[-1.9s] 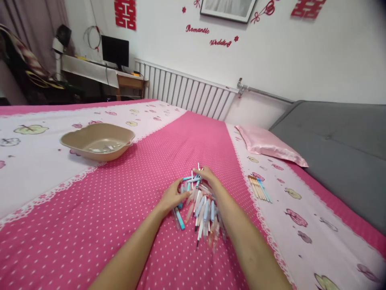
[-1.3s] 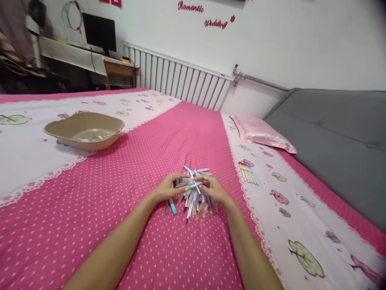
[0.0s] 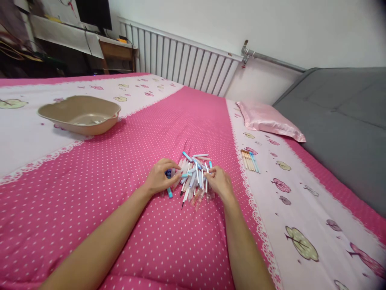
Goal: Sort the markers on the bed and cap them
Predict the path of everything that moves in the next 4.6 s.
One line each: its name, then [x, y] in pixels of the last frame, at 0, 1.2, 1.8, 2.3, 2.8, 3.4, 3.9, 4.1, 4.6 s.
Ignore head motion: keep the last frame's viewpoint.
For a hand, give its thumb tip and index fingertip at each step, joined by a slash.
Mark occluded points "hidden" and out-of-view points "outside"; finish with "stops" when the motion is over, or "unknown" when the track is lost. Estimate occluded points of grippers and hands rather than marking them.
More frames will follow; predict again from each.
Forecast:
thin white marker refill: [207, 177] [219, 180] [225, 169] [220, 167] [221, 163] [223, 161] [225, 157] [229, 155] [234, 148]
pale translucent marker barrel: [201, 155] [201, 155] [201, 155] [201, 155] [201, 155] [204, 157] [174, 136] [163, 144] [178, 158]
left hand: [181, 173]/[180, 171] [167, 159]/[168, 162] [168, 158]/[167, 163] [168, 160]/[168, 163] [191, 154]/[192, 151] [206, 160]/[202, 163] [178, 146]/[179, 137] [168, 149]/[166, 143] [183, 160]/[185, 164]
right hand: [206, 173]/[208, 173] [217, 171]/[214, 173] [227, 171]/[221, 168] [222, 172]/[217, 160] [224, 169]/[217, 166] [225, 167]/[217, 164] [231, 159]/[224, 151] [232, 157]/[227, 147] [232, 150]/[226, 148]

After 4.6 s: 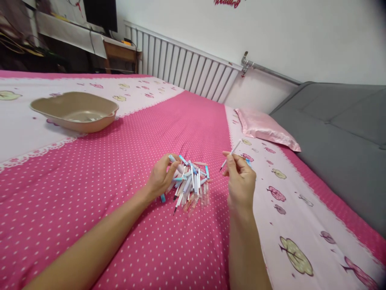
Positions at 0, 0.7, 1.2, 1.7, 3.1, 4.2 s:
thin white marker refill: [231, 154] [215, 159] [207, 162] [193, 169] hidden hidden
pale translucent marker barrel: [174, 161] [193, 182] [193, 180] [189, 176] [167, 156] [168, 156]
left hand: [178, 163]/[181, 167] [195, 187]/[194, 185] [194, 186]/[194, 185] [190, 181]/[193, 178] [170, 159]/[173, 162] [171, 160]/[174, 163]
right hand: [229, 155]/[223, 153] [215, 163]/[232, 137] [207, 165]/[215, 143] [198, 173]/[190, 158] [193, 181]/[181, 179] [196, 174]/[190, 170]

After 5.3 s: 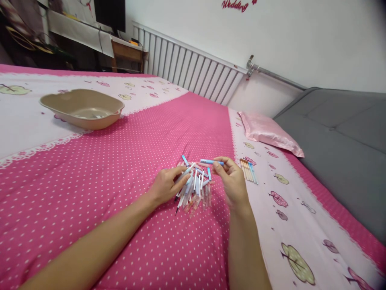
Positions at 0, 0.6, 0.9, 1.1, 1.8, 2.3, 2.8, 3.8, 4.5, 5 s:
blue marker rear tube: [211, 162] [209, 167] [206, 169] [205, 169] [204, 169] [204, 169] [203, 170] [200, 165] stops
left hand: [188, 176]/[191, 174] [191, 180]/[193, 175] [191, 181]/[195, 176] [191, 181]/[195, 176] [191, 181]/[196, 177] [191, 181]/[195, 176] [191, 181]/[195, 178] [190, 178]/[193, 180] [190, 179]/[192, 182] [190, 179]/[188, 186]
right hand: [214, 162]/[214, 161] [211, 166]/[211, 163] [206, 168]/[206, 165] [202, 170]/[202, 166] [195, 174]/[194, 170] [195, 175]/[192, 172] [195, 175]/[193, 174] [192, 173]/[195, 162] [192, 173]/[192, 158] [188, 172]/[192, 162]

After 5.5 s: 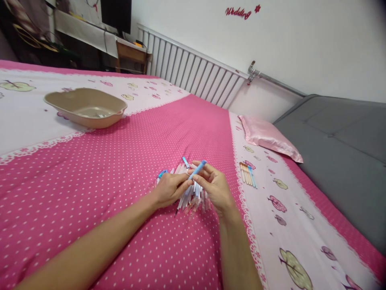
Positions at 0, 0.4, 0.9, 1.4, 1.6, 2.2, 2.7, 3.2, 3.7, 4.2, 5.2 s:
pale translucent marker barrel: [191, 177] [190, 178] [191, 179] [192, 179] [191, 178] [189, 178] [181, 171] [181, 171] [166, 161] [167, 164] [168, 169]
blue marker rear tube: [200, 167] [199, 167] [202, 164] [199, 163] [196, 163] [192, 164] [175, 150] [174, 150] [163, 143] [168, 148] [179, 159]
left hand: [191, 180]/[188, 188] [191, 182]/[186, 189] [194, 179]/[196, 189] [194, 182]/[194, 189] [194, 185]/[192, 187] [196, 188]/[190, 184] [186, 165]/[178, 169] [184, 164]/[179, 167] [169, 156]/[169, 157] unknown
right hand: [191, 175]/[192, 163] [189, 175]/[190, 165] [195, 171]/[196, 159] [193, 173]/[193, 165] [191, 176]/[192, 165] [187, 175]/[187, 166] [183, 185]/[187, 176] [183, 183]/[184, 180] [203, 179]/[197, 175] [173, 188]/[168, 182] [187, 169]/[179, 168]

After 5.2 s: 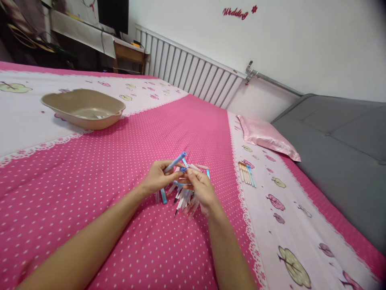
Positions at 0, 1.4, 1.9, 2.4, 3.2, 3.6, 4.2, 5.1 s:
pale translucent marker barrel: [167, 169] [177, 171] [177, 171] [178, 171] [179, 172] [178, 167] [171, 170] [176, 161]
blue marker rear tube: [178, 160] [190, 168] [190, 168] [189, 168] [190, 169] [187, 158] [177, 148] [171, 144]
small blue end plug: [183, 170] [202, 164] [201, 165] [198, 166] [201, 166] [193, 150] [179, 135] [168, 133]
clear marker cap: hidden hidden hidden hidden hidden hidden [169, 182] [180, 171]
left hand: [183, 172]/[183, 168] [183, 172]/[178, 181] [183, 172]/[180, 180] [183, 172]/[180, 181] [183, 174]/[184, 179] [180, 168]/[186, 171] [177, 161]/[180, 160] [181, 164]/[183, 158]
right hand: [186, 169]/[178, 168] [200, 167]/[202, 157] [200, 167]/[201, 158] [196, 168]/[197, 162] [197, 166]/[201, 161] [195, 169]/[202, 157] [168, 186]/[170, 177] [178, 175]/[178, 176]

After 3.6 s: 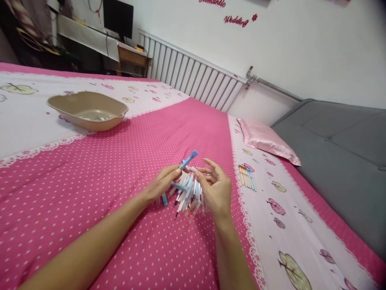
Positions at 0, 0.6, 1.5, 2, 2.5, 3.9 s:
pale translucent marker barrel: [180, 169] [173, 172] [178, 163] [219, 157] hidden [253, 180]
blue marker rear tube: [188, 160] [179, 150] [174, 146] [221, 141] hidden [252, 172]
small blue end plug: [195, 153] [181, 138] [170, 136] [223, 131] hidden [251, 168]
clear marker cap: hidden [170, 184] [182, 174] [218, 166] hidden [254, 186]
left hand: [182, 170]/[188, 174] [179, 163]/[182, 162] [183, 166]/[185, 161] [217, 233]/[226, 216] [215, 255]/[224, 232] [205, 248]/[224, 232]
right hand: [196, 172]/[203, 159] [170, 188]/[171, 180] [180, 177]/[180, 178] [217, 165]/[215, 167] unknown

